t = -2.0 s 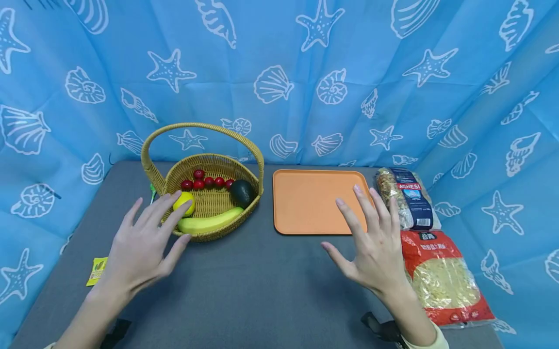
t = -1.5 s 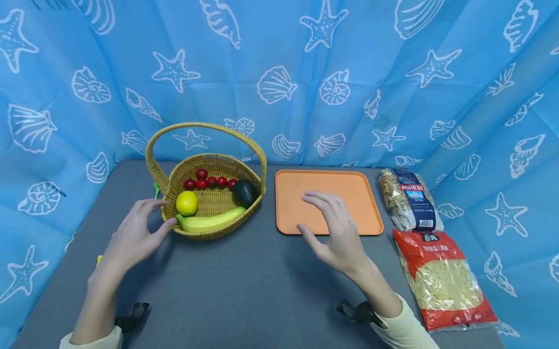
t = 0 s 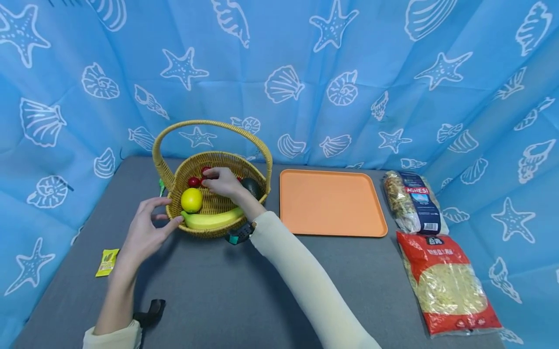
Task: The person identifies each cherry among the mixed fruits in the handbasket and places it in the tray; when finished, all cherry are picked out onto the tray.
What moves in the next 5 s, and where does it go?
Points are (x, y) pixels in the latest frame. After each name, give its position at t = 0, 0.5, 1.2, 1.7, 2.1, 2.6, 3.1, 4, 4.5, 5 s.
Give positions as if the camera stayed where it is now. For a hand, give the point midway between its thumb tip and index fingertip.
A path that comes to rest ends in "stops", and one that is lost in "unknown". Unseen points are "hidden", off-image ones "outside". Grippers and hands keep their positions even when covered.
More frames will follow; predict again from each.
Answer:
red cherry: (205, 182) (201, 187) (204, 182) (236, 202) (283, 205) (300, 193) (293, 181) stops
right hand: (208, 178) (206, 187) (206, 182) (239, 202) (283, 209) (301, 193) (296, 182) (296, 178) (289, 188) (235, 191)

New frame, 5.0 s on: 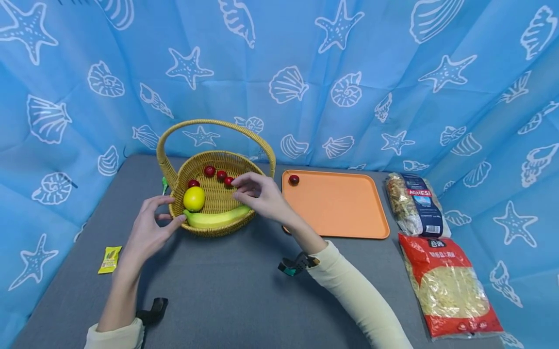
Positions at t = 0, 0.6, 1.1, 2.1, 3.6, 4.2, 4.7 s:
red cherry: (222, 175) (221, 173) (216, 177) (214, 183) (310, 183) stops
right hand: (238, 191) (220, 171) (218, 177) (215, 185) (312, 184) (313, 179) (312, 180)

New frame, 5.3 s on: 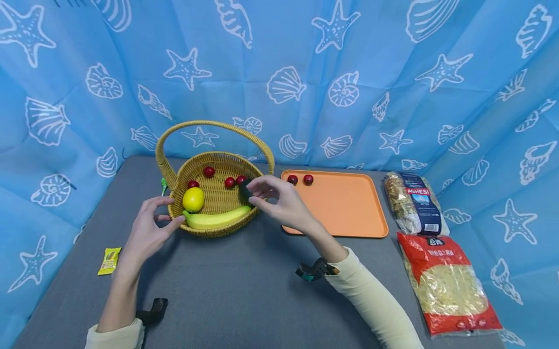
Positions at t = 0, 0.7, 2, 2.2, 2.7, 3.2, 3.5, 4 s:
red cherry: (230, 182) (227, 182) (212, 185) (209, 184) (234, 191) (317, 180) stops
right hand: (255, 195) (224, 179) (213, 186) (211, 184) (237, 194) (318, 181) (327, 179) (327, 178)

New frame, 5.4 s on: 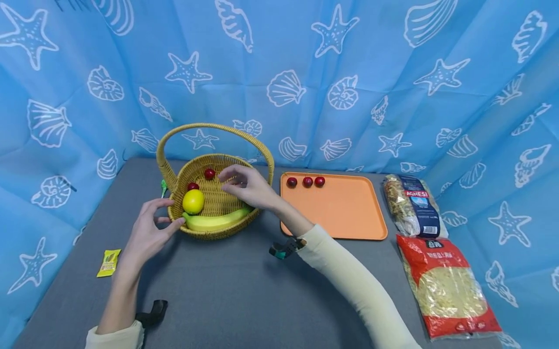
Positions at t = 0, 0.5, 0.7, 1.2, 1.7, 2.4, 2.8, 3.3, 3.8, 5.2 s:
red cherry: (210, 174) (210, 174) (210, 174) (207, 183) (208, 189) (252, 198) (291, 199) (291, 207) stops
right hand: (227, 183) (212, 172) (210, 174) (210, 185) (210, 189) (253, 198) (293, 200) (295, 208) (293, 207) (214, 175)

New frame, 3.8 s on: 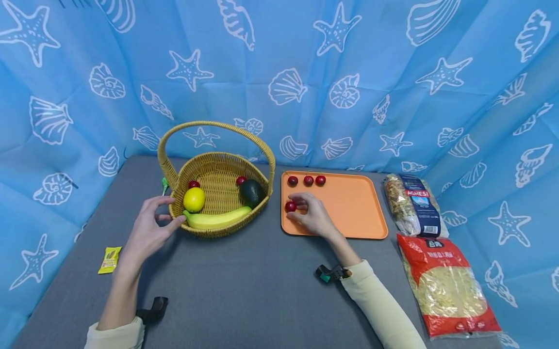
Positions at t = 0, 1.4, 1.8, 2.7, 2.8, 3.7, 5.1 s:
red cherry: (241, 180) hidden (214, 192) (210, 192) (211, 193) (231, 200) (309, 207)
right hand: (294, 205) (215, 173) (215, 181) (213, 192) (213, 193) (235, 202) (313, 206)

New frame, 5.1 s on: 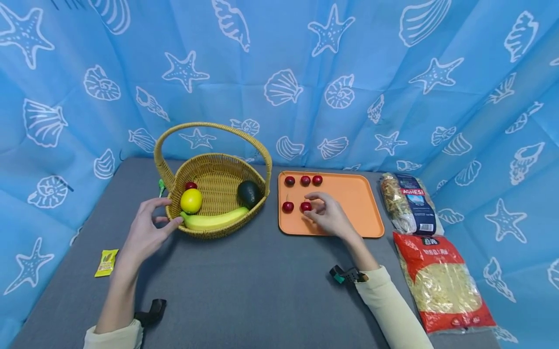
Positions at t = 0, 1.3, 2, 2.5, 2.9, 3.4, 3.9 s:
red cherry: (190, 186) (190, 186) (189, 184) (193, 181) (200, 177) (259, 203) (323, 203)
right hand: (310, 206) (209, 181) (198, 182) (196, 180) (204, 178) (262, 205) (326, 203)

